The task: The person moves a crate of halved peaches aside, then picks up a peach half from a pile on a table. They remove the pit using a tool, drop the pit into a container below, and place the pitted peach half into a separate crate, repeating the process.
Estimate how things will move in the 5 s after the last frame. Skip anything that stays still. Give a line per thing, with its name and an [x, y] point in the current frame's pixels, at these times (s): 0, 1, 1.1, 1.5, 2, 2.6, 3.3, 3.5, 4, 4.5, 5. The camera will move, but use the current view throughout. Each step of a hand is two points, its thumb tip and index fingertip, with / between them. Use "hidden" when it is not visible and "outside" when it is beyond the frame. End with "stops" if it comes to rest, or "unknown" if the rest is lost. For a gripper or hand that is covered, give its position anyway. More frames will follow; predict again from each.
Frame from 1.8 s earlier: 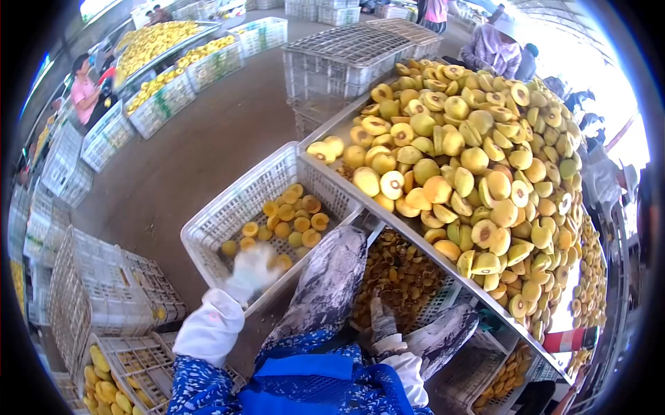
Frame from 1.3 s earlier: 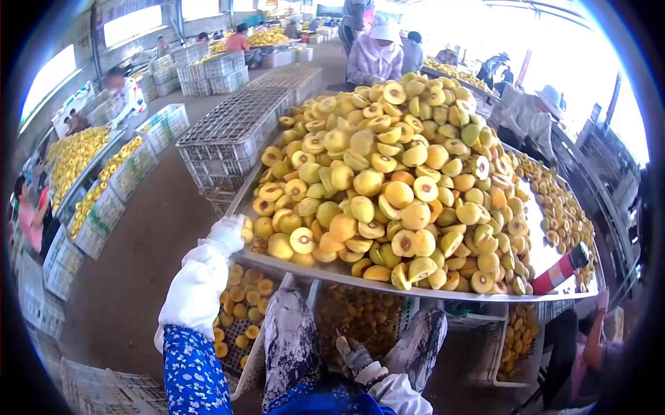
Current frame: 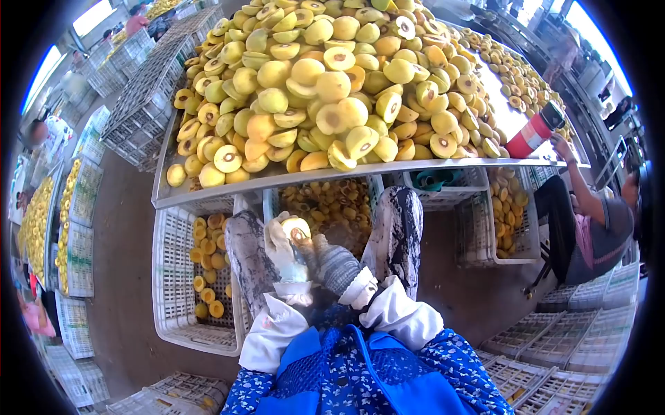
metal pitting tool: [302, 242] [300, 227] [322, 243] [304, 243] [309, 213] [306, 233] [305, 245] [304, 248] [303, 249] [299, 248] [312, 256]
yellow peach half: [296, 230] [237, 237] [193, 229] hidden hidden hidden hidden hidden hidden hidden hidden
yellow peach half: [228, 159] [228, 159] [228, 159] [228, 159] [292, 222] [293, 229] [298, 235] [298, 238] [297, 238] [292, 237] [305, 244]
left hand: [275, 221]/[283, 217] [224, 225]/[223, 222] [201, 224]/[183, 217] [234, 171]/[227, 139] [304, 235]/[284, 199] [287, 225]/[292, 214] [274, 228]/[287, 222] [276, 229]/[288, 226] [275, 227]/[286, 225] [273, 229]/[282, 228] [298, 231]/[307, 234]
right hand: [304, 249]/[317, 247] [314, 234]/[304, 252] [316, 237]/[310, 255] [304, 243]/[307, 259] [299, 225]/[304, 206] [302, 246]/[303, 237] [306, 255]/[316, 252] [306, 257]/[317, 254] [299, 262]/[310, 255] [299, 253]/[298, 255] [308, 260]/[308, 271]

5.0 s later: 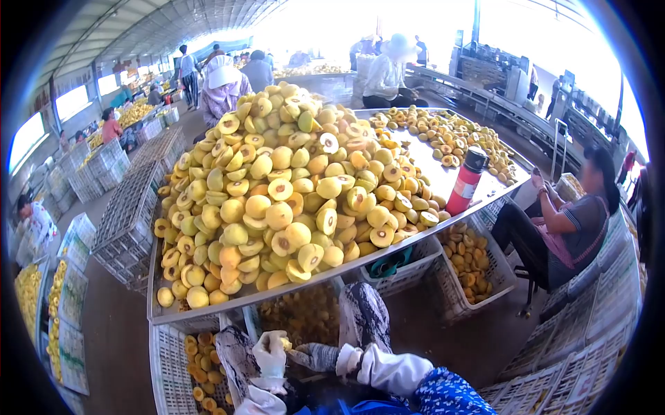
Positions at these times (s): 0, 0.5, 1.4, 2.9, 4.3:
metal pitting tool: [292, 353] [290, 358] [293, 332] [270, 345] [279, 350]
yellow peach half: [283, 343] [283, 348] [207, 336] hidden hidden
left hand: [275, 334]/[283, 336] [276, 336]/[286, 340] [191, 327]/[197, 323] [237, 335]/[252, 327] [187, 272]/[179, 264]
right hand: [289, 357]/[292, 366] [294, 369]/[297, 376] [293, 336]/[297, 345] [272, 350]/[285, 349] [277, 351]/[287, 361]

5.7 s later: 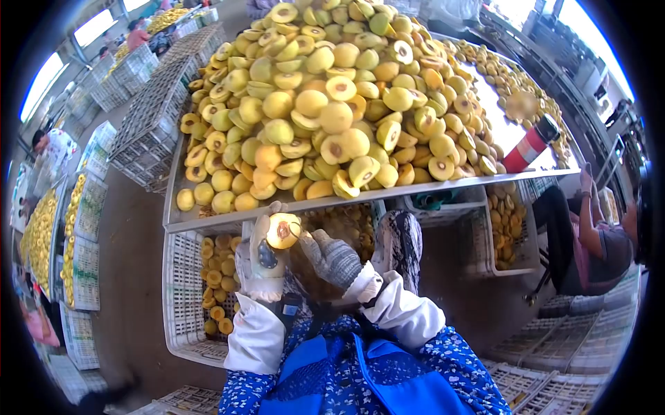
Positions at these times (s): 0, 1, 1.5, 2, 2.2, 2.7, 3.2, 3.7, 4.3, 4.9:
metal pitting tool: [301, 234] [312, 248] [309, 259] [302, 257] [309, 254] [307, 230] [317, 245] [325, 246] [323, 243] [331, 252]
yellow peach half: [283, 230] [311, 237] [300, 243] hidden hidden hidden hidden hidden hidden hidden
orange-yellow peach half: [267, 158] [267, 158] [267, 158] [268, 157] [265, 158] [282, 221] [307, 231] [328, 242] [330, 233] [325, 250]
left hand: [280, 225]/[278, 211] [293, 223]/[302, 219] [281, 227]/[295, 223] [268, 186]/[244, 156] [268, 174]/[246, 146] [283, 218]/[279, 209] [303, 231]/[302, 220] [343, 234]/[340, 229] [332, 220]/[336, 220] [330, 230]/[338, 235]
right hand: [307, 243]/[311, 240] [310, 252]/[319, 253] [326, 264]/[316, 283] [306, 257]/[309, 275] [314, 257]/[314, 271] [316, 242]/[321, 240] [314, 246]/[330, 244] [324, 255]/[328, 241] [328, 237]/[332, 228] [334, 255]/[329, 257]

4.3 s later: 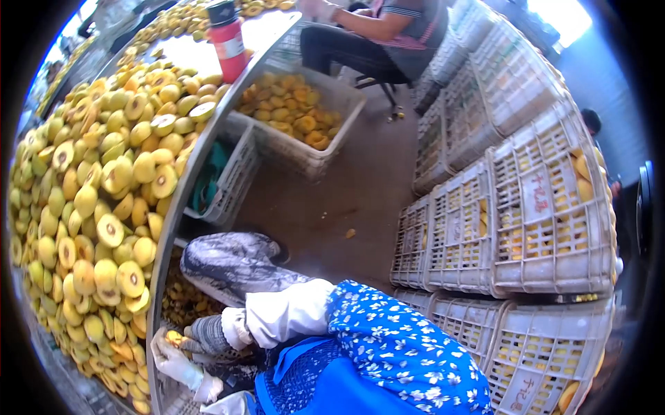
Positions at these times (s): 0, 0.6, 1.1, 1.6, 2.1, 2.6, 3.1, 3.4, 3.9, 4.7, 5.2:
metal pitting tool: [184, 343] [189, 349] [193, 343] [186, 348] [193, 358] [203, 342] [169, 379] [190, 352] [201, 340] [161, 362] [181, 354]
orange-yellow peach half: [175, 338] [181, 355] [172, 344] [179, 344] [185, 349] [180, 376] [189, 395] hidden hidden hidden hidden
yellow peach half: [144, 384] [144, 384] [144, 384] [144, 384] [144, 384] [144, 384] [144, 384] [144, 384] [141, 389] [152, 373] [170, 354]
left hand: [158, 340]/[162, 332] [167, 344]/[174, 338] [165, 342]/[166, 335] [168, 341]/[171, 331] [175, 351]/[179, 337] [169, 378]/[171, 366] [181, 402]/[179, 394] outside [139, 389]/[127, 388] [148, 377]/[138, 372] [153, 362]/[152, 357]
right hand: [180, 338]/[174, 329] [189, 353]/[195, 350] [192, 351]/[201, 348] [188, 347]/[199, 360] [196, 358]/[217, 366] [208, 354]/[210, 346] [180, 385]/[181, 380] [203, 362]/[202, 355] [215, 350]/[208, 344] [165, 364]/[170, 353] [189, 358]/[192, 352]

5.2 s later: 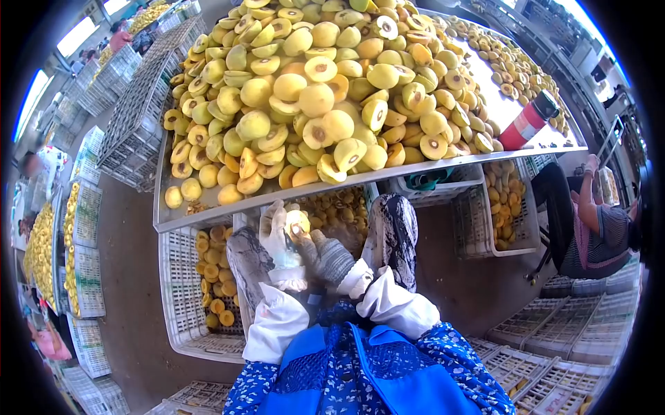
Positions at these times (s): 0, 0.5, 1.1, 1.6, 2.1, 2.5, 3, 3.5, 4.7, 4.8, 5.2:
metal pitting tool: [299, 233] [314, 244] [302, 235] [308, 230] [299, 230] [297, 238] [304, 241] [312, 244] [290, 201] [280, 202] [309, 235]
yellow peach half: [296, 223] [313, 231] [214, 258] hidden hidden hidden hidden hidden hidden hidden hidden
yellow peach half: [230, 195] [230, 195] [230, 195] [228, 180] [254, 222] [286, 228] [295, 227] [306, 234] hidden hidden hidden
orange-yellow peach half: hidden hidden hidden hidden hidden hidden hidden hidden [261, 206] [273, 217] [291, 227]
left hand: [280, 209]/[282, 205] [304, 217]/[307, 219] [197, 240]/[201, 236] [238, 193]/[221, 174] [229, 214]/[251, 209] [276, 217]/[281, 210] [272, 219]/[289, 216] [290, 219]/[309, 228] [242, 210]/[248, 191] [258, 220]/[269, 207] [289, 228]/[288, 215]
right hand: [303, 244]/[306, 243] [314, 246]/[319, 263] [318, 229]/[311, 256] [310, 242]/[315, 242] [308, 244]/[306, 240] [302, 250]/[304, 236] [308, 263]/[301, 230] [311, 251]/[305, 254] [297, 223]/[291, 210] [286, 218]/[279, 205] [316, 247]/[322, 243]

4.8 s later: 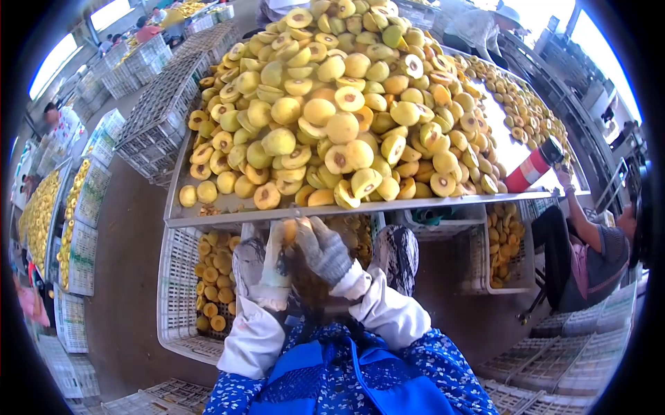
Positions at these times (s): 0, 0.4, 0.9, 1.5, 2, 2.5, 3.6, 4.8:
metal pitting tool: [299, 218] [320, 252] [321, 260] [320, 262] [318, 270] [317, 271] [317, 264] [304, 246]
orange-yellow peach half: [288, 231] [304, 243] [316, 248] [318, 251] [317, 264] [317, 267] hidden hidden
yellow peach half: hidden hidden hidden hidden hidden hidden [267, 184] [298, 236]
left hand: [274, 232]/[285, 221] [303, 243]/[302, 231] [308, 242]/[311, 235] [320, 253]/[309, 244] [310, 252]/[317, 252] [311, 241]/[329, 256] [282, 195]/[266, 185] [284, 227]/[295, 226]
right hand: [303, 234]/[298, 221] [325, 265]/[330, 262] [321, 269]/[332, 268] [319, 271]/[325, 267] [318, 276]/[311, 277] [327, 272]/[321, 286] [319, 264]/[318, 283] [307, 251]/[320, 253]

